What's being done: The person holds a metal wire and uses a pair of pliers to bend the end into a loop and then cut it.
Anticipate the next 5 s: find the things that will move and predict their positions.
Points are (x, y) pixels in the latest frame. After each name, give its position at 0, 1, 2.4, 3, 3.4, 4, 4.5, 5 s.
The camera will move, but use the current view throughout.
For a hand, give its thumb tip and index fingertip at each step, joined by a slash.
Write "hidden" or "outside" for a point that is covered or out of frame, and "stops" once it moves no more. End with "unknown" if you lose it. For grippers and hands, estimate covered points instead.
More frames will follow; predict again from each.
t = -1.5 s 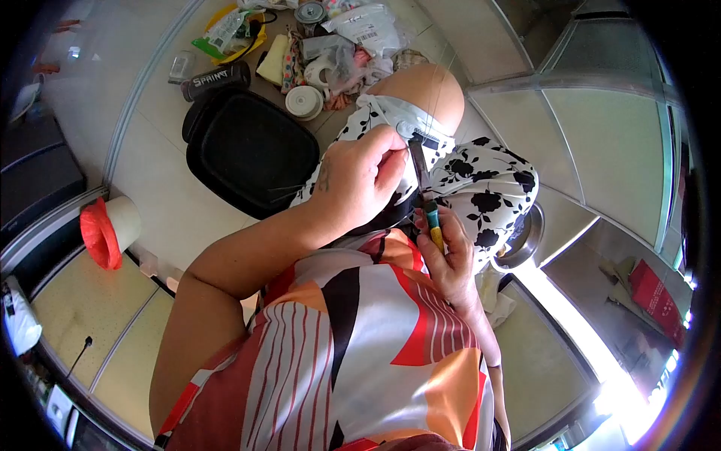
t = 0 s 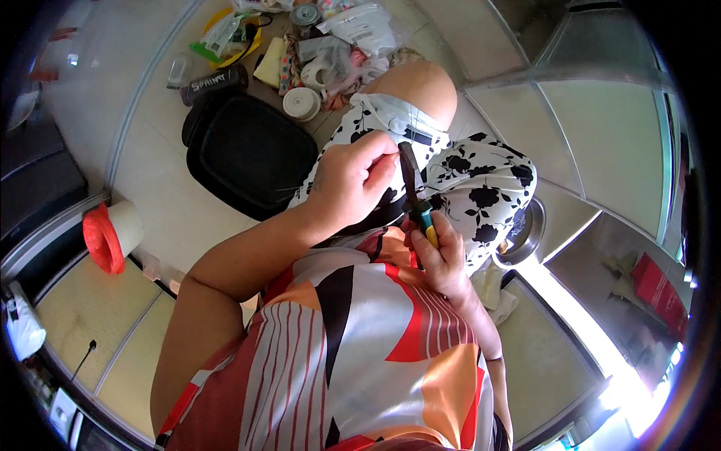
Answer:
pliers with green and yellow handles: (420, 206) (439, 266) (453, 240) stops
thin metal wire: (398, 154) (389, 73) (433, 133) (552, 233) (517, 192) (518, 114) (509, 92) (495, 184)
left hand: (394, 159)/(391, 156) (321, 90)/(356, 82) (393, 102)/(405, 109) (478, 258)/(501, 221) (490, 236)/(499, 225) (500, 81)/(513, 103) (512, 65)/(510, 80) (502, 57)/(479, 152)
right hand: (414, 234)/(413, 227) (440, 291)/(447, 277) (462, 157)/(469, 148) (609, 206)/(589, 192) (607, 145)/(594, 133) (489, 208)/(525, 165) (519, 193)/(503, 187) (510, 214)/(508, 201)

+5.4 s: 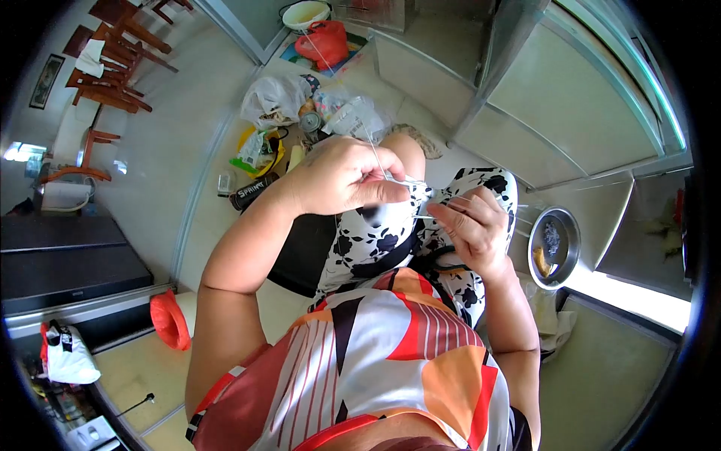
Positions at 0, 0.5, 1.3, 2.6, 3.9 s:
thin metal wire: (401, 183) (426, 129) (467, 218) (332, 106) (373, 91)
left hand: (402, 190)/(395, 179) (440, 164)/(440, 175) (452, 201)/(449, 211) (324, 75)/(323, 89) (318, 81)/(337, 58)
right hand: (442, 221)/(437, 207) (439, 214)/(438, 194) (493, 114)/(471, 107) (342, 142)/(357, 95) (418, 190)/(433, 199)

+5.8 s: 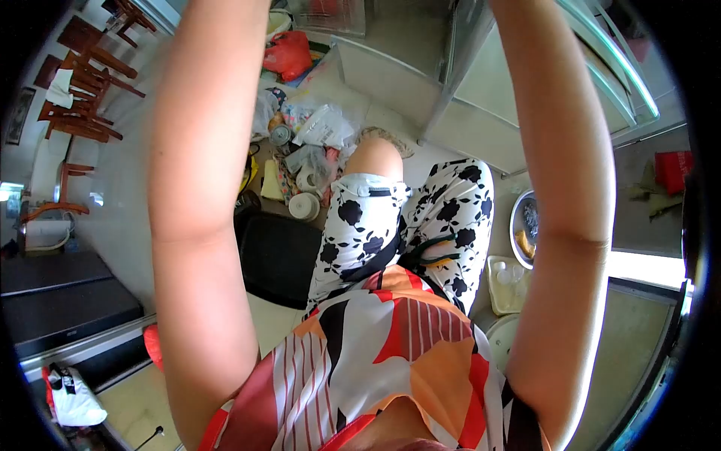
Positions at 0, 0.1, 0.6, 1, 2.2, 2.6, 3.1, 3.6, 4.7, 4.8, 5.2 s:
thin metal wire: hidden hidden outside outside outside outside (394, 39) (390, 41) (377, 59) (374, 53) (383, 66)

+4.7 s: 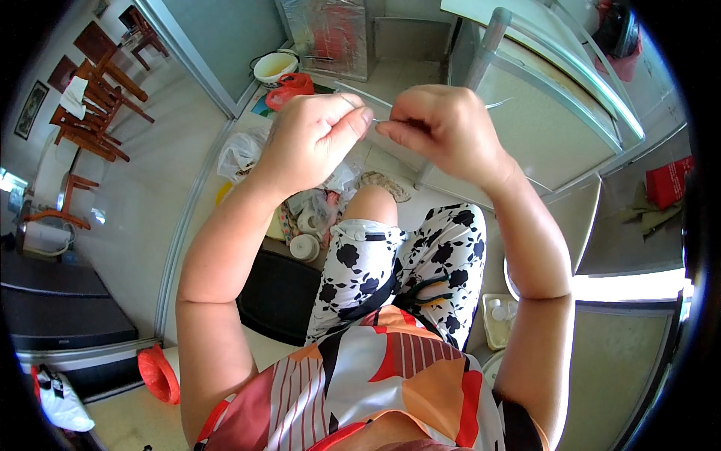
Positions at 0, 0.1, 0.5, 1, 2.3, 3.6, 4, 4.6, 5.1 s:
thin metal wire: (375, 121) (373, 115) (381, 126) (382, 141) (386, 157) (391, 191) (396, 159) (402, 164) (399, 179)
left hand: (368, 114)/(355, 131) (368, 109)/(357, 131) (369, 129)/(364, 123) (373, 143)/(362, 142) (378, 157)/(365, 162) (360, 199)/(379, 204) (374, 172)/(385, 153) (368, 169)/(369, 149) (372, 185)/(376, 198)
right hand: (386, 132)/(406, 129) (391, 119)/(410, 118) (386, 115)/(379, 130) (391, 143)/(391, 127) (399, 162)/(390, 171) (423, 189)/(418, 180) (413, 168)/(418, 170) (422, 170)/(427, 168) (434, 175)/(442, 171)

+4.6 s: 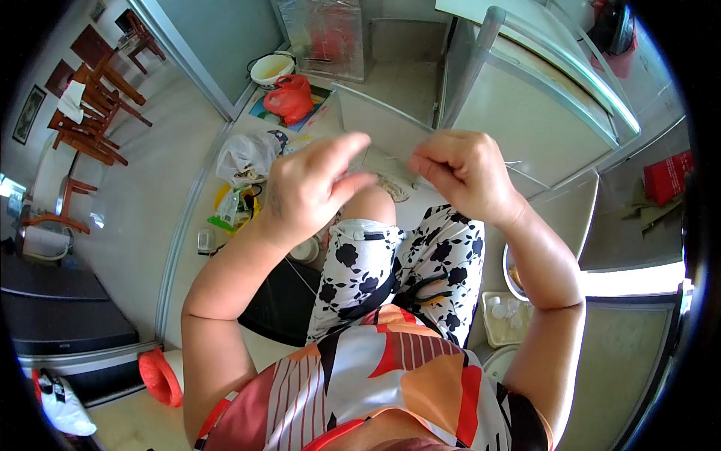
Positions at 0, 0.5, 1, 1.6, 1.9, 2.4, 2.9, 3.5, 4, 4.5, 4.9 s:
thin metal wire: (399, 162) (396, 176) (395, 163) (403, 157) (417, 196) (410, 187) (404, 199) (417, 150) (437, 146) (445, 132) (437, 144)
left hand: (365, 168)/(366, 148) (370, 183)/(374, 196) (376, 174)/(370, 166) (374, 170)/(380, 153) (385, 200)/(388, 204) (384, 198)/(384, 200) (377, 203)/(378, 203) (339, 149)/(339, 146) (300, 152)/(302, 151) (265, 155)/(275, 152) (267, 157)/(277, 155)
right hand: (419, 167)/(424, 166) (431, 172)/(438, 168) (422, 169)/(428, 164) (428, 161)/(431, 166) (444, 195)/(448, 184) (438, 190)/(431, 170) (432, 206)/(433, 198) (493, 158)/(488, 161) (516, 164)/(515, 167) (557, 165)/(555, 169) (568, 168)/(565, 170)

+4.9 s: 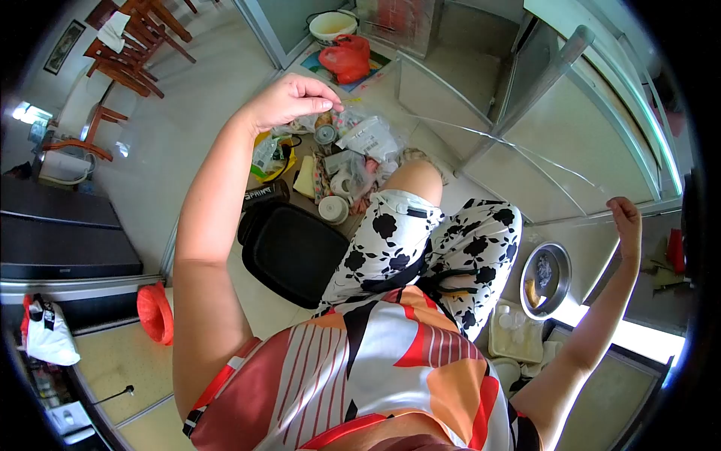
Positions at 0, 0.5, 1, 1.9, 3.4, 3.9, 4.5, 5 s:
thin metal wire: (496, 139) (508, 160) (580, 216) (536, 230) (524, 201) (522, 200) (519, 215) (520, 189)
left hand: (330, 105)/(340, 105) (317, 103)/(323, 99) (311, 161)/(323, 146) (528, 229)/(529, 227) (516, 206)/(521, 203) (511, 211)/(514, 207) (502, 211)/(498, 212) (511, 194)/(517, 196)
right hand: (613, 203)/(610, 203) (612, 226)/(609, 227) (589, 227)/(583, 224) (542, 241)/(538, 236) (525, 207)/(527, 208) (528, 202)/(526, 203) (535, 223)/(530, 223) (520, 220)/(506, 218)

